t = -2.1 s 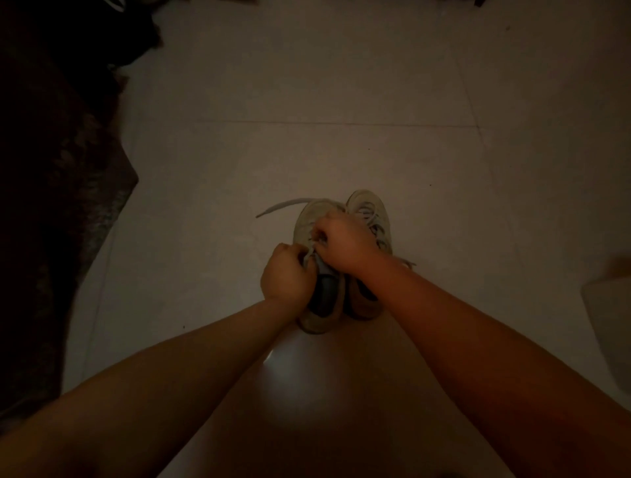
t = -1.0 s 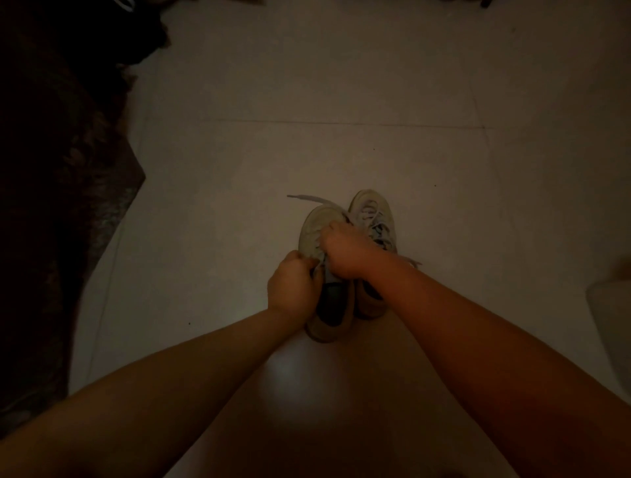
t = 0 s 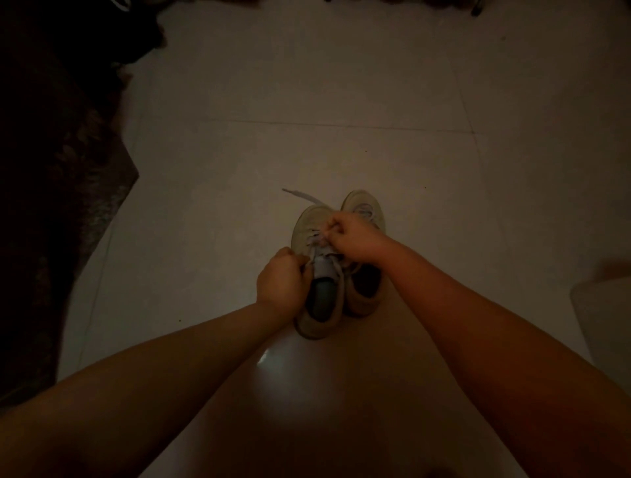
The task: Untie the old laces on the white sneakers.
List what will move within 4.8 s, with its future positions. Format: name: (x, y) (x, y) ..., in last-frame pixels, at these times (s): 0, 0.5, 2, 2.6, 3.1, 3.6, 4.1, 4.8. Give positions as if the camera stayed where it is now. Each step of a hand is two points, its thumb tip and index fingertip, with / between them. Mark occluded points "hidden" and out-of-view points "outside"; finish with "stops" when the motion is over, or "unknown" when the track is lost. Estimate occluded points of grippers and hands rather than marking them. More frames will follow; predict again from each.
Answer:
right hand: (324, 231)/(321, 234) (322, 221)/(322, 226) (322, 239)/(324, 246) (341, 199)/(340, 210) (331, 219)/(333, 222) (318, 247)/(316, 239) (331, 197)/(329, 203) (321, 219)/(318, 222)

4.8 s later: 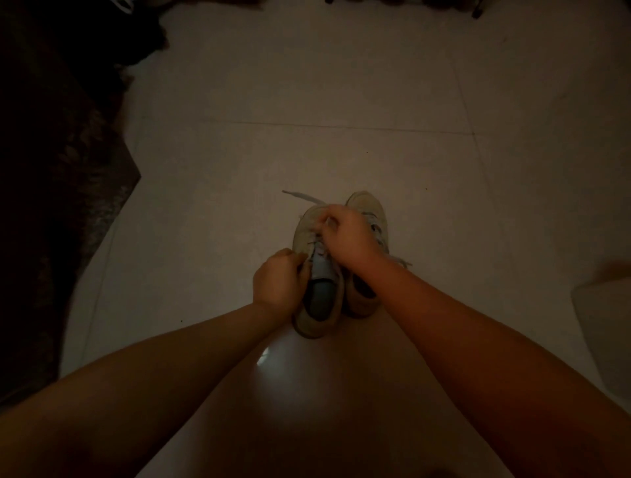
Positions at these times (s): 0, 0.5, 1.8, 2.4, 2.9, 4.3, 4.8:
grey shoelace: (319, 243) (323, 243) (316, 243) (319, 245) (319, 243) (303, 250) (310, 248)
left hand: (308, 257)/(305, 262) (334, 260)/(322, 261) (322, 267)/(321, 268) (322, 268)/(323, 273) (330, 264)/(325, 252) (256, 257)/(270, 269) (284, 242)/(277, 257)
right hand: (322, 220)/(320, 223) (349, 232)/(345, 233) (330, 236)/(330, 232) (331, 245)/(332, 243) (333, 240)/(329, 242) (333, 236)/(324, 235) (324, 253)/(324, 237)

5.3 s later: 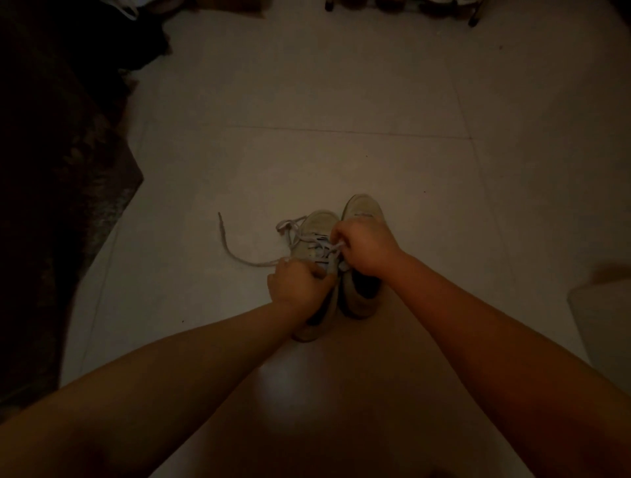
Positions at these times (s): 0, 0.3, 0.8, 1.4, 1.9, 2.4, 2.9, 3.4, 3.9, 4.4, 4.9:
grey shoelace: (317, 248) (320, 248) (319, 248) (321, 244) (322, 244) (326, 246) (337, 242) (324, 243) (310, 244) (317, 242) (318, 246)
left hand: (335, 269)/(327, 273) (331, 271)/(326, 274) (330, 270)/(325, 273) (330, 272)/(326, 275) (332, 272)/(327, 281) (332, 274)/(327, 282) (332, 273)/(327, 282) (316, 266)/(299, 252) (297, 255)/(295, 251) (316, 258)/(320, 238) (312, 260)/(300, 254)
right hand: (341, 244)/(332, 233) (336, 243)/(344, 229) (345, 229)/(345, 232) (333, 239)/(339, 247) (335, 245)/(344, 234) (360, 215)/(355, 214) (385, 191)/(377, 186) (388, 241)/(399, 241) (319, 250)/(315, 236) (333, 251)/(335, 254) (341, 246)/(338, 243)

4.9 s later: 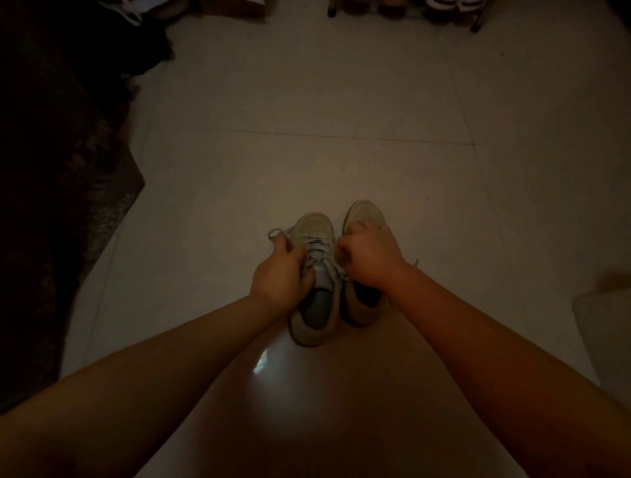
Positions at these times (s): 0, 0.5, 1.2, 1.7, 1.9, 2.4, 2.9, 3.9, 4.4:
grey shoelace: (319, 253) (311, 253) (315, 256) (320, 253) (322, 256) (321, 261) (326, 265) (310, 262) (309, 263)
left hand: (313, 268)/(301, 261) (312, 268)/(296, 257) (307, 270)/(304, 259) (322, 263)/(313, 259) (318, 265)/(314, 251) (312, 274)/(316, 270) (327, 271)/(320, 258) (270, 210)/(285, 246) (261, 217)/(289, 244)
right hand: (343, 254)/(339, 250) (315, 253)/(310, 251) (319, 245)/(320, 257) (334, 258)/(330, 259) (322, 263)/(331, 255) (325, 274)/(329, 253) (327, 273)/(329, 252) (331, 271)/(334, 261) (331, 271)/(334, 262)

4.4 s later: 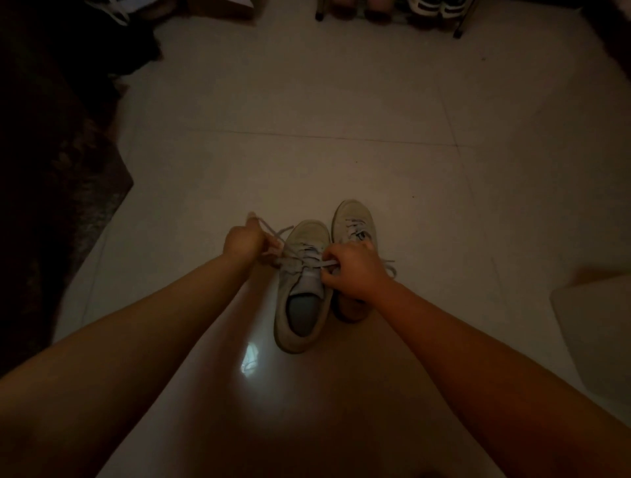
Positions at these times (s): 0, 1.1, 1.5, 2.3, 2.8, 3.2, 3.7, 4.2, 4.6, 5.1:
left hand: (251, 215)/(279, 241) (299, 256)/(302, 249) (254, 237)/(253, 240) (260, 251)/(258, 250) (306, 262)/(292, 258) (301, 283)/(296, 249) (306, 281)/(294, 249) (303, 284)/(299, 243) (302, 284)/(294, 245) (299, 286)/(292, 247)
right hand: (321, 268)/(323, 259) (319, 268)/(323, 257) (320, 267)/(322, 256) (320, 268)/(323, 257) (312, 271)/(309, 250) (315, 266)/(315, 249) (324, 250)/(328, 248) (315, 262)/(321, 252) (321, 254)/(322, 255) (323, 259)/(321, 262)

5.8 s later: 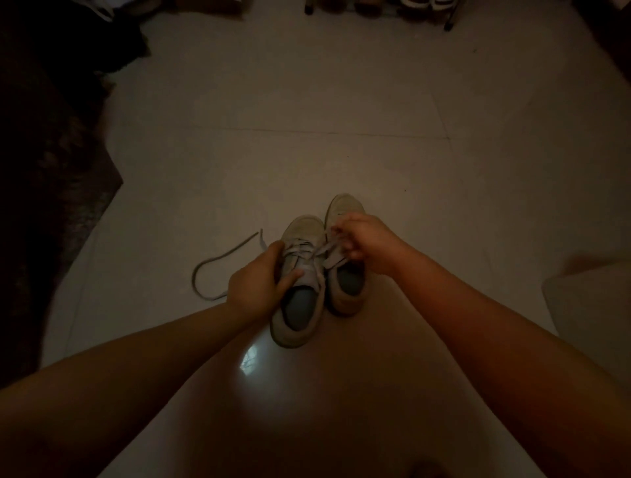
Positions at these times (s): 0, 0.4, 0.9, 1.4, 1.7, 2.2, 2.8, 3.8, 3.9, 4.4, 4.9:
grey shoelace: (307, 251) (310, 256) (316, 254) (312, 254) (318, 252) (327, 254) (299, 252) (297, 251) (297, 251) (301, 249) (306, 247)
left hand: (302, 265)/(284, 236) (304, 266)/(280, 236) (303, 267)/(281, 238) (303, 268)/(283, 239) (303, 269)/(284, 240) (303, 273)/(287, 242) (299, 275)/(291, 263) (290, 276)/(277, 266) (295, 271)/(282, 260) (288, 266)/(280, 264) (288, 269)/(276, 212)
right hand: (336, 223)/(335, 231) (325, 257)/(331, 264) (368, 213)/(369, 221) (341, 243)/(335, 243) (360, 213)/(355, 216) (369, 202)/(363, 204) (304, 242)/(296, 239) (306, 239)/(307, 245) (303, 244)/(305, 245) (311, 223)/(311, 233) (325, 204)/(321, 209)

